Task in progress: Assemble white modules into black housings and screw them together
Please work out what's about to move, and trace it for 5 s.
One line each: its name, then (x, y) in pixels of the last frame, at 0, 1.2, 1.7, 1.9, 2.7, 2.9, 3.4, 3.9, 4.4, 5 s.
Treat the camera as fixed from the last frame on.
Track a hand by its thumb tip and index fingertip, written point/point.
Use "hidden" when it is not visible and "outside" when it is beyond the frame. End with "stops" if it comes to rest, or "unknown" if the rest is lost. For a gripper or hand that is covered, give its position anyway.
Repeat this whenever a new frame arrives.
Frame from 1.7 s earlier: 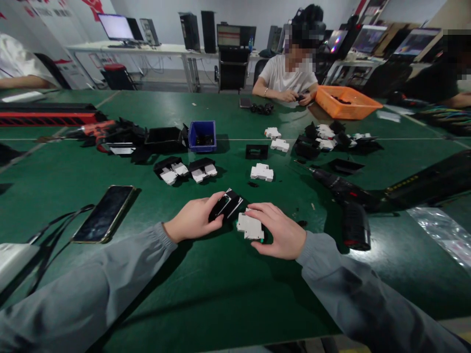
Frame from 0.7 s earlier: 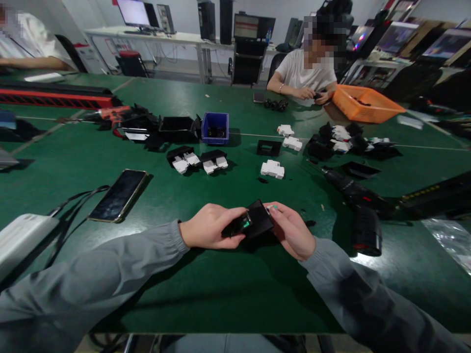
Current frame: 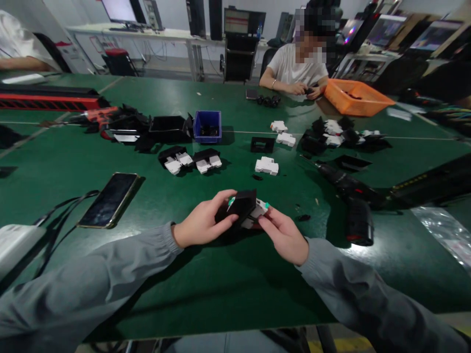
black housing: (241, 208) (233, 210) (233, 212) (234, 213) (232, 204) (232, 202) (222, 200) (231, 208) (217, 199) (222, 206)
white module with green switch: (255, 213) (223, 207) (223, 210) (224, 211) (224, 201) (224, 199) (222, 196) (226, 202) (226, 199) (232, 205)
small black clip: (304, 218) (298, 210) (269, 202) (266, 201) (255, 197) hidden hidden hidden hidden hidden
left hand: (235, 218)/(238, 195) (232, 207)/(240, 204) (233, 211)/(237, 207) (234, 212)/(235, 208) (223, 213)/(235, 198) (224, 214)/(234, 200) (216, 210)/(228, 200) (223, 213)/(234, 201) (235, 216)/(224, 185) (239, 221)/(226, 183)
right hand: (258, 215)/(247, 203) (287, 211)/(308, 225) (276, 200)/(278, 204) (289, 201)/(285, 196) (255, 198)/(257, 195) (256, 196)/(257, 201) (243, 218)/(244, 232) (249, 206)/(248, 211) (232, 206)/(236, 205) (239, 216)/(241, 210)

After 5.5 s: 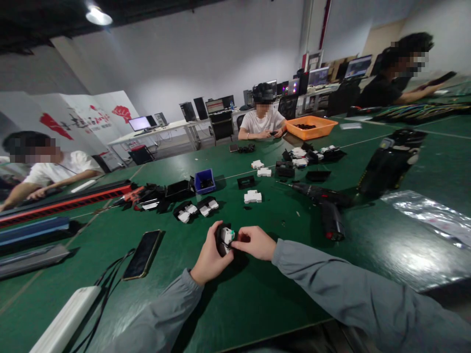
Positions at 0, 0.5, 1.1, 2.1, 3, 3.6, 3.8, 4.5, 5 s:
right hand: (232, 244)/(239, 245) (233, 247)/(238, 249) (272, 218)/(281, 217) (232, 242)/(234, 246) (256, 209)/(255, 203) (246, 241)/(240, 229) (251, 230)/(245, 226) (264, 215)/(265, 214) (232, 249)/(229, 249)

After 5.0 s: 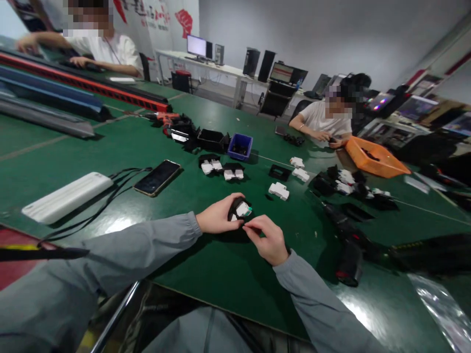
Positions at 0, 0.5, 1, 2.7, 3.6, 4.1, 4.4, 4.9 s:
black housing: (235, 208) (237, 210) (238, 208) (228, 200) (218, 187) stops
white module with green switch: (242, 210) (244, 213) (244, 211) (234, 201) (225, 186) stops
black cordless drill: (348, 239) (348, 239) (348, 239) (383, 234) (290, 226) stops
left hand: (241, 224)/(245, 198) (240, 228)/(247, 197) (241, 225)/(246, 195) (233, 212)/(235, 187) (230, 196)/(226, 177) stops
right hand: (247, 229)/(245, 227) (244, 227)/(242, 226) (245, 226)/(242, 224) (375, 248)/(373, 237) (295, 229)/(284, 237) stops

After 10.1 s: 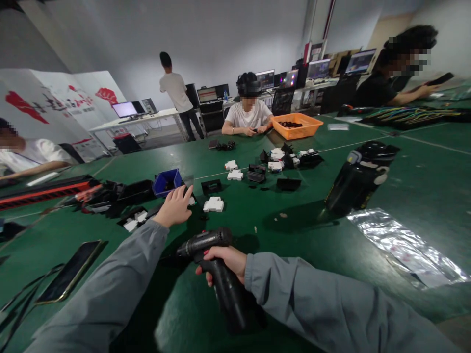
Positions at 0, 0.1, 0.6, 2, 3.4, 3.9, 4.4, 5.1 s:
black cordless drill: (213, 252) (211, 252) (228, 246) (287, 220) stops
white module with red switch: (213, 205) (213, 205) (213, 205) (214, 205) (201, 227) (200, 227) (202, 228) (200, 225)
black housing: (211, 186) (211, 186) (211, 186) (211, 186) (211, 186) (213, 186) (142, 253) (157, 250)
left hand: (188, 208)/(193, 189) (185, 214)/(191, 196) (178, 237)/(185, 235) (178, 266)/(184, 265) (191, 203)/(195, 198) (210, 185)/(210, 185) (138, 243)/(151, 246) (137, 238)/(146, 246)
right hand: (206, 257)/(200, 259) (207, 255)/(199, 262) (218, 242)/(220, 257) (210, 218)/(212, 217) (191, 242)/(193, 225) (193, 246)/(196, 225) (193, 244)/(194, 223) (190, 220)/(179, 225)

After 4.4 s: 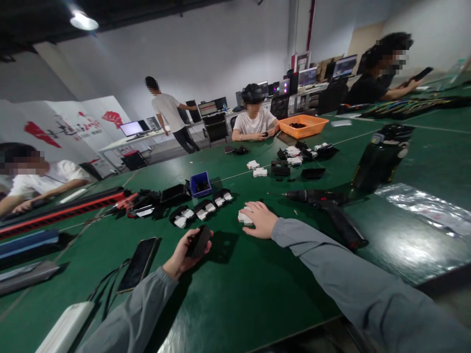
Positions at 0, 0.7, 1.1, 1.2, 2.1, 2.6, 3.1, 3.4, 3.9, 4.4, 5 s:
white module with red switch: (245, 218) (244, 212) (242, 217) (241, 218) (235, 232) (240, 218) (230, 231) (227, 241) (232, 227) (222, 233) (238, 211)
black housing: (199, 242) (211, 239) (216, 236) (216, 236) (215, 238) (211, 233) (218, 238) (219, 241) (228, 229) (230, 231) (241, 215)
left hand: (202, 229)/(211, 232) (200, 226)/(208, 232) (204, 238)/(210, 228) (204, 234)/(210, 227) (205, 232)/(212, 236) (206, 243)/(210, 235) (211, 245)/(216, 233) (210, 246)/(215, 236) (207, 252)/(217, 228) (208, 259)/(218, 229) (207, 248)/(219, 235)
right hand: (244, 229)/(241, 212) (248, 203)/(234, 212) (247, 205)/(232, 216) (246, 208)/(233, 217) (236, 217)/(236, 234) (241, 218)/(239, 222) (230, 238)/(230, 238) (225, 244)/(225, 243) (233, 227)/(231, 217) (228, 232)/(226, 220) (243, 213)/(235, 219)

